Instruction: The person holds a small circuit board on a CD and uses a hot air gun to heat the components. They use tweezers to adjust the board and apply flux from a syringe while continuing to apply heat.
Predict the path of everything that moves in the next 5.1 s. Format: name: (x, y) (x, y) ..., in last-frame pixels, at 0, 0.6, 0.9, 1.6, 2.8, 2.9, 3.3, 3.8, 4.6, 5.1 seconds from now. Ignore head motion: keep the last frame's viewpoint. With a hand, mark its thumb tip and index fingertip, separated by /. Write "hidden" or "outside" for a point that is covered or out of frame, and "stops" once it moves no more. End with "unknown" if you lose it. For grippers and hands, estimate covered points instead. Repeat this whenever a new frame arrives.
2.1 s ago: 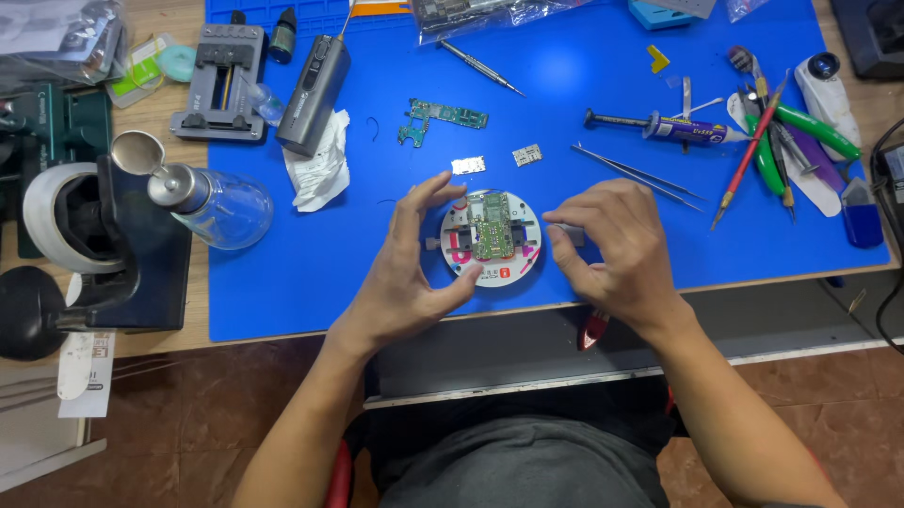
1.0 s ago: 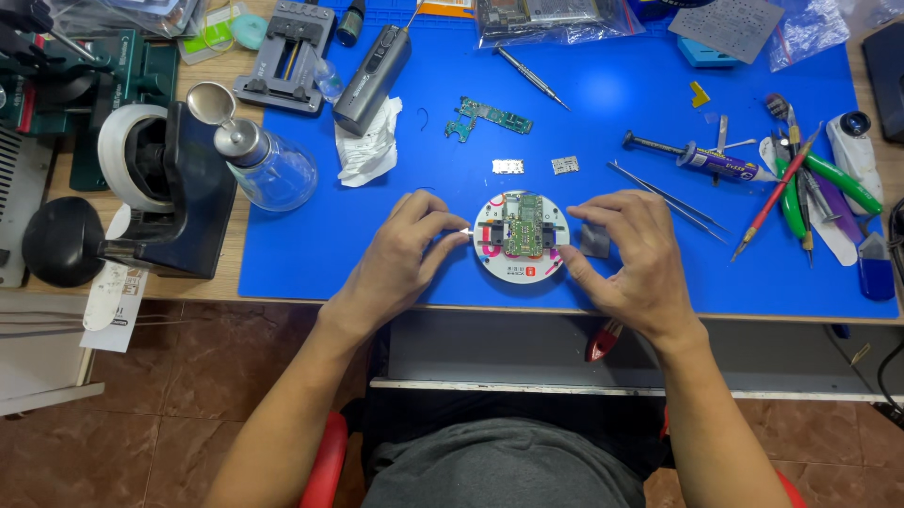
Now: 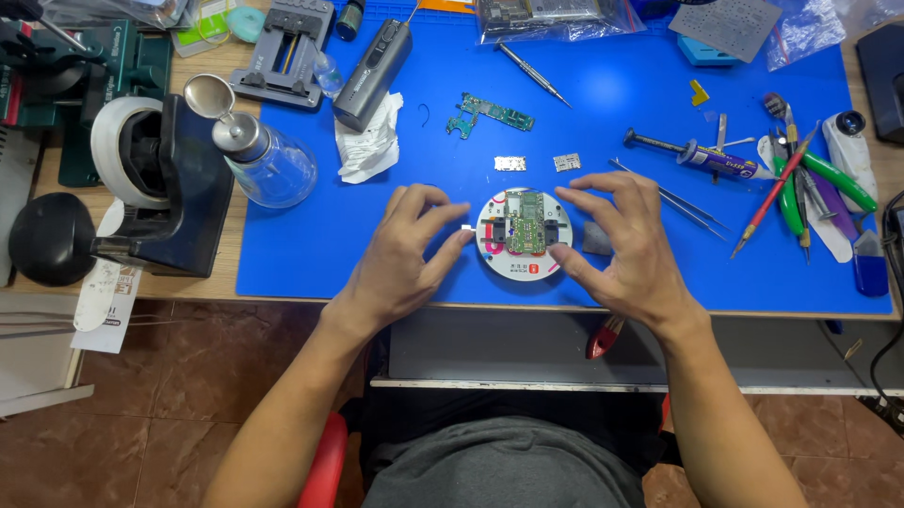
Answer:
green circuit board: (525, 223) (525, 223) (525, 214) (563, 220) (543, 230) (543, 230) (532, 227) (527, 228) (523, 221) (542, 215)
right hand: (550, 245)/(557, 192) (509, 258)/(508, 186) (513, 241)/(512, 175) (601, 222)/(550, 166) (550, 256)/(544, 183) (548, 255)/(542, 182) (533, 255)/(534, 183) (529, 255)/(531, 182) (532, 239)/(527, 178) (554, 199)/(548, 194)

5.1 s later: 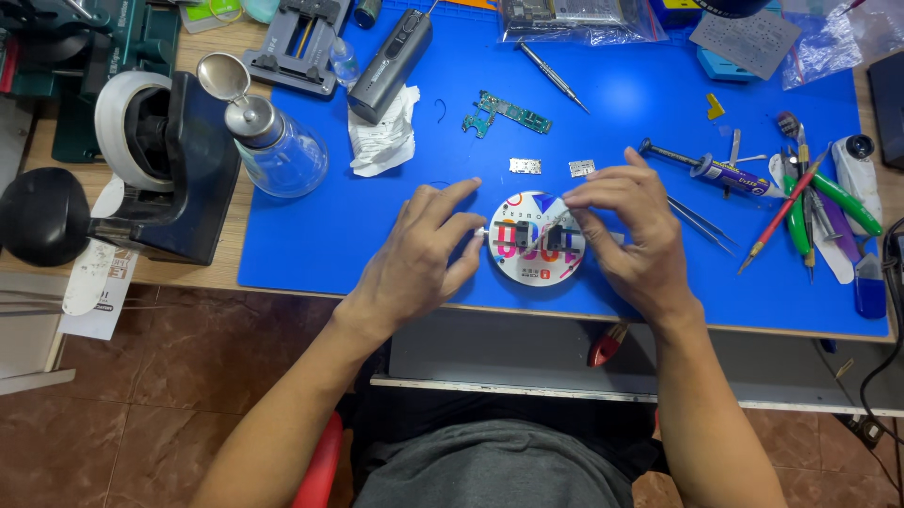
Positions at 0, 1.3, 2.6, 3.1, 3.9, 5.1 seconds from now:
left hand: (479, 237)/(478, 228) (480, 242)/(482, 213) (476, 235)/(476, 228) (477, 240)/(477, 226) (478, 241)/(482, 221) (546, 257)/(534, 164)
right hand: (573, 205)/(568, 199) (556, 264)/(568, 274) (544, 258)/(551, 276) (556, 260)/(565, 282) (545, 253)/(554, 280) (569, 256)/(596, 214)

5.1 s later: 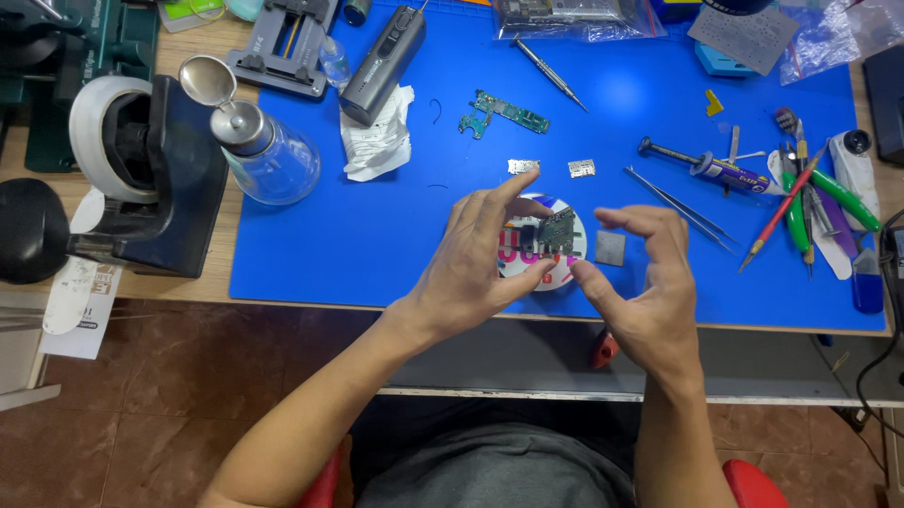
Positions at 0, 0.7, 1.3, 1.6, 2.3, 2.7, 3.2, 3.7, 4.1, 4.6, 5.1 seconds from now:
left hand: (550, 261)/(536, 167) (482, 258)/(481, 229) (477, 243)/(473, 230) (476, 239)/(474, 231) (478, 239)/(473, 232) (480, 244)/(476, 225) (478, 243)/(476, 229) (476, 237)/(475, 232) (483, 246)/(479, 224) (480, 242)/(478, 231) (489, 239)/(489, 231)
right hand: (574, 261)/(601, 218) (562, 252)/(568, 204) (560, 249)/(570, 204) (557, 249)/(567, 203) (554, 251)/(565, 202) (556, 252)/(565, 202) (558, 253)/(565, 204) (556, 254)/(563, 202) (552, 254)/(565, 196) (627, 225)/(627, 199) (614, 230)/(622, 203)

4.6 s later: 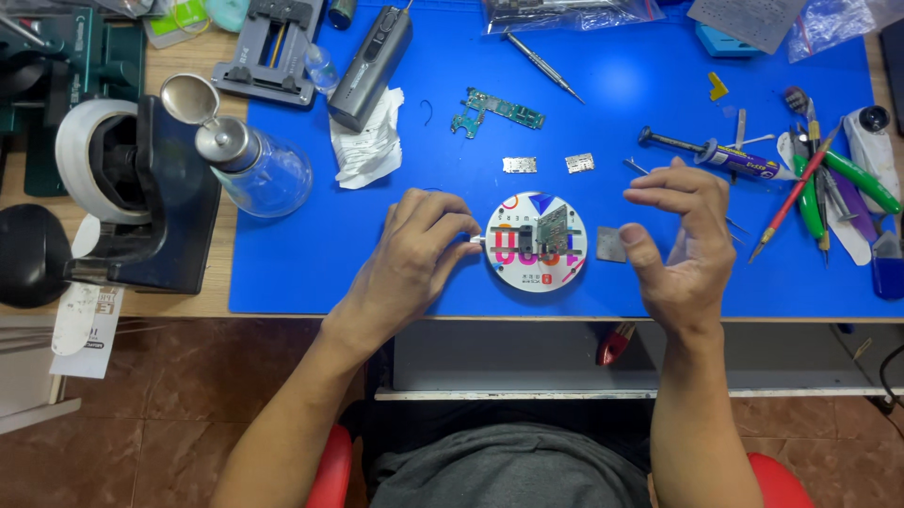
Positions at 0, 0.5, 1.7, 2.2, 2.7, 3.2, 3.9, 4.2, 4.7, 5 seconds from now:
left hand: (477, 246)/(474, 236) (485, 244)/(485, 236) (491, 242)/(492, 231) (481, 247)/(478, 230) (477, 252)/(471, 229) (473, 260)/(466, 231) (469, 247)/(461, 237) (470, 248)/(462, 236) (479, 256)/(459, 242) (486, 270)/(465, 248)
right hand: (626, 225)/(626, 196) (613, 230)/(620, 201) (611, 234)/(619, 205) (584, 254)/(596, 209) (550, 259)/(567, 195) (552, 262)/(561, 204) (524, 311)/(548, 196) (524, 300)/(545, 194) (522, 305)/(549, 180) (528, 281)/(551, 171)

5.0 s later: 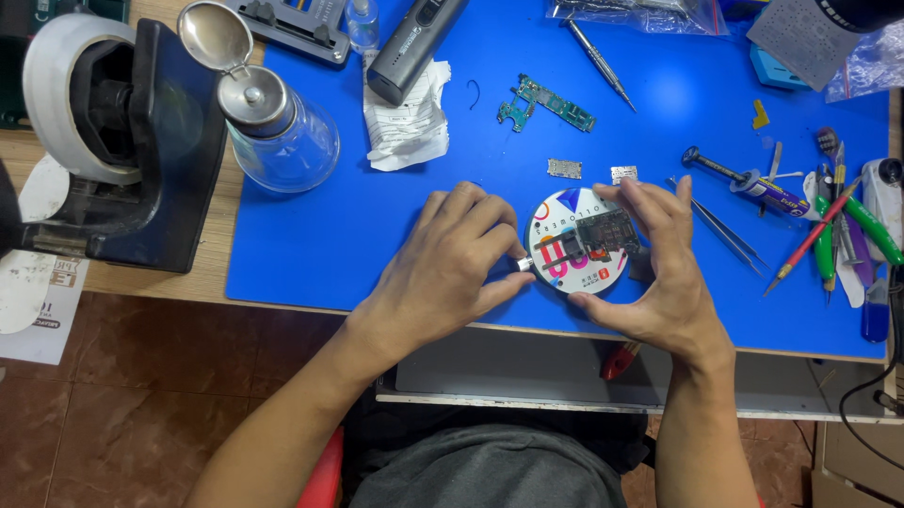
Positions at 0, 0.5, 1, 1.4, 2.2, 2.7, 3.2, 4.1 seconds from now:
metal tweezers: (719, 227) (719, 227) (719, 227) (719, 227) (719, 227) (719, 227) (723, 223) (558, 304)
left hand: (527, 280)/(511, 254) (536, 272)/(509, 260) (537, 281)/(516, 262) (535, 274)/(515, 262) (536, 279)/(514, 263) (543, 276)/(520, 271) (540, 272)/(529, 259) (571, 314)/(592, 307)
right hand: (569, 295)/(623, 186) (558, 302)/(632, 177) (557, 302)/(637, 182) (557, 301)/(636, 181) (556, 301)/(635, 182) (560, 304)/(646, 184) (733, 232)/(746, 214) (696, 369)/(673, 341)

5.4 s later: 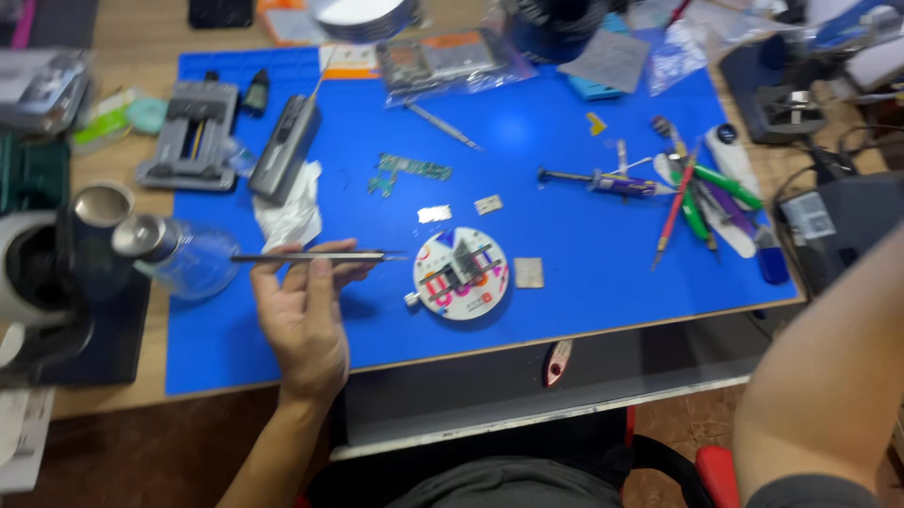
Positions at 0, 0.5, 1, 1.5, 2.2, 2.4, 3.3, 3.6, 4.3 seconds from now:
metal tweezers: (318, 257) (304, 269) (275, 291) (400, 286) (430, 281) (437, 282) (263, 256) (312, 256) (348, 261)
black hot air gun with metal nozzle: hidden (720, 281) (654, 267) (643, 253) (647, 259) (644, 260) (619, 256) (615, 252) (612, 249)
left hand: (319, 261)/(295, 249) (308, 270)/(292, 254) (289, 291)/(274, 273) (466, 323)/(401, 289) (464, 321)/(433, 260) (464, 323)/(440, 255) (273, 253)/(273, 223) (324, 252)/(330, 240) (363, 266)/(349, 251)

